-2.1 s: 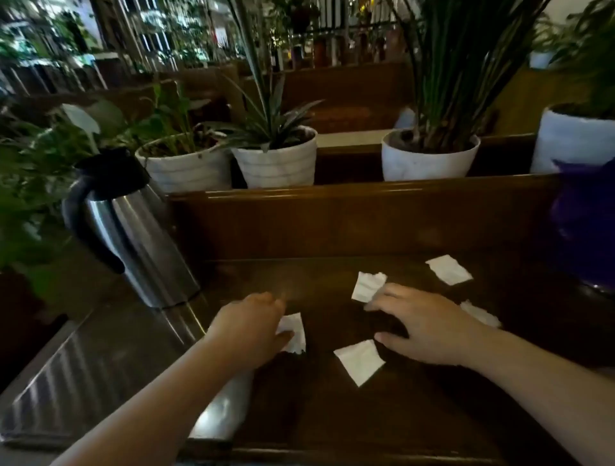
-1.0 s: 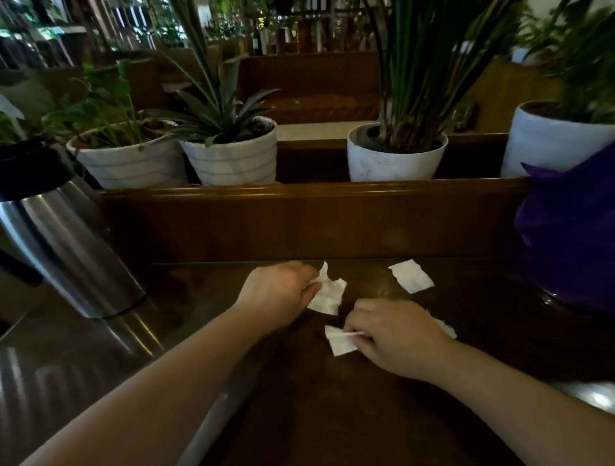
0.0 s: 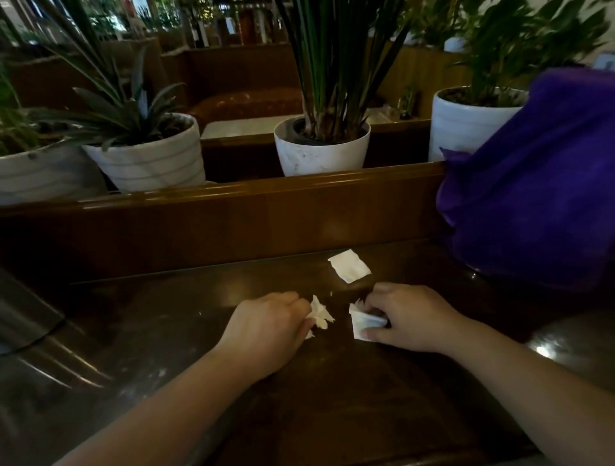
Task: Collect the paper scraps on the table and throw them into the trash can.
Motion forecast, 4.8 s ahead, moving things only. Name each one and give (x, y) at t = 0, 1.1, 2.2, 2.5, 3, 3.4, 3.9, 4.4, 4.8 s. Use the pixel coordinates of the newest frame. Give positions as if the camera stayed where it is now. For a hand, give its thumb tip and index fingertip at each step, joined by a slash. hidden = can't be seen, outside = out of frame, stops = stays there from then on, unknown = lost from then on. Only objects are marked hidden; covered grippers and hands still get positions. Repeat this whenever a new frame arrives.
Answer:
white paper scrap: (318, 313) (274, 304) outside outside outside outside outside hidden hidden
white paper scrap: (365, 323) (348, 269) outside outside outside outside hidden hidden hidden
left hand: (318, 314)/(315, 309) (272, 308)/(268, 308) outside outside outside outside outside outside outside
right hand: (360, 330)/(356, 310) (348, 270)/(351, 269) outside outside outside outside outside outside outside

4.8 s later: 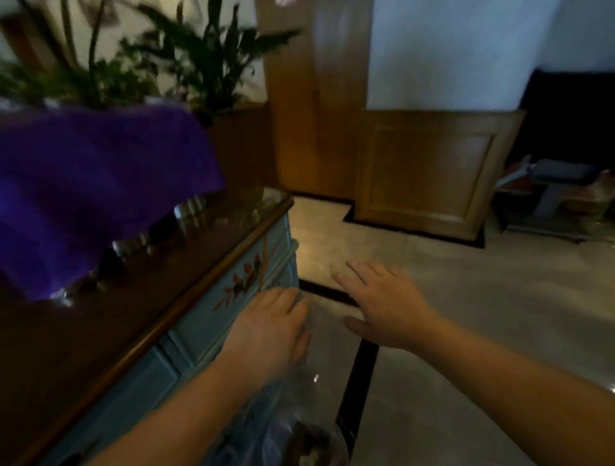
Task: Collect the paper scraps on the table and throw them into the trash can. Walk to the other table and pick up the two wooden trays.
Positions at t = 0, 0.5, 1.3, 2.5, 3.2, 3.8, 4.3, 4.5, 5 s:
left hand: (306, 337)/(304, 301) outside unknown
right hand: (340, 320)/(335, 272) outside unknown

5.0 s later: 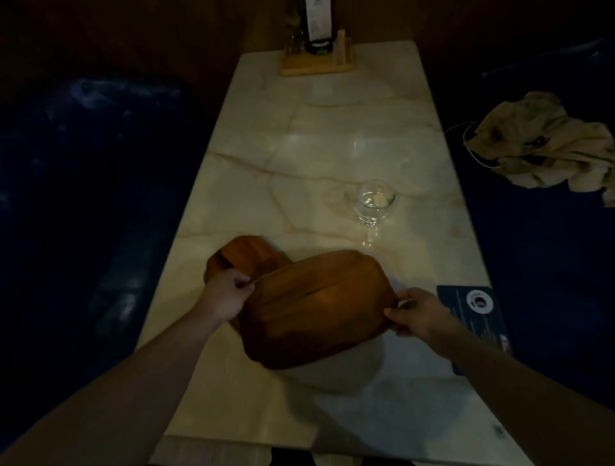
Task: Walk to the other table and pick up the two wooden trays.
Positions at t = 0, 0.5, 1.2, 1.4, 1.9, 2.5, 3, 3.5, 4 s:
plain wooden tray: (316, 308) (268, 288) (270, 294) (270, 294) (266, 296) (267, 297) (288, 308) (288, 306) (277, 288)
left hand: (253, 281)/(250, 280) (225, 232)/(226, 232) (228, 248)/(228, 236) (212, 264)/(205, 267) (209, 256)/(205, 263) (225, 249)/(224, 246) (220, 286)/(218, 288) (223, 289)/(224, 289) (190, 284)/(192, 276)
right hand: (385, 310)/(390, 302) (309, 312)/(314, 326) (307, 310)/(313, 328) (317, 286)/(324, 292) (310, 303)/(314, 313) (312, 304)/(313, 316) (330, 275)/(339, 276) (342, 307)/(340, 304) (340, 282)/(335, 277)

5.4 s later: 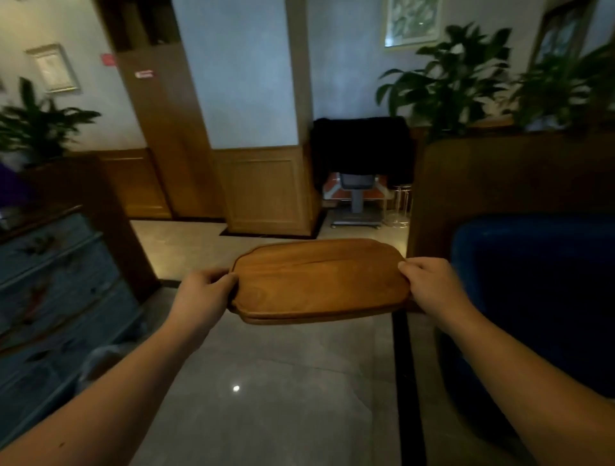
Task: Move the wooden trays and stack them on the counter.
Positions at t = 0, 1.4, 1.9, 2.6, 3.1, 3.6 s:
plain wooden tray: (320, 279) outside outside outside outside outside
wooden tray with dark stripe: (320, 317) outside outside outside outside hidden
left hand: (236, 272)/(246, 281) outside outside outside outside outside
right hand: (397, 263)/(395, 286) outside outside outside outside outside

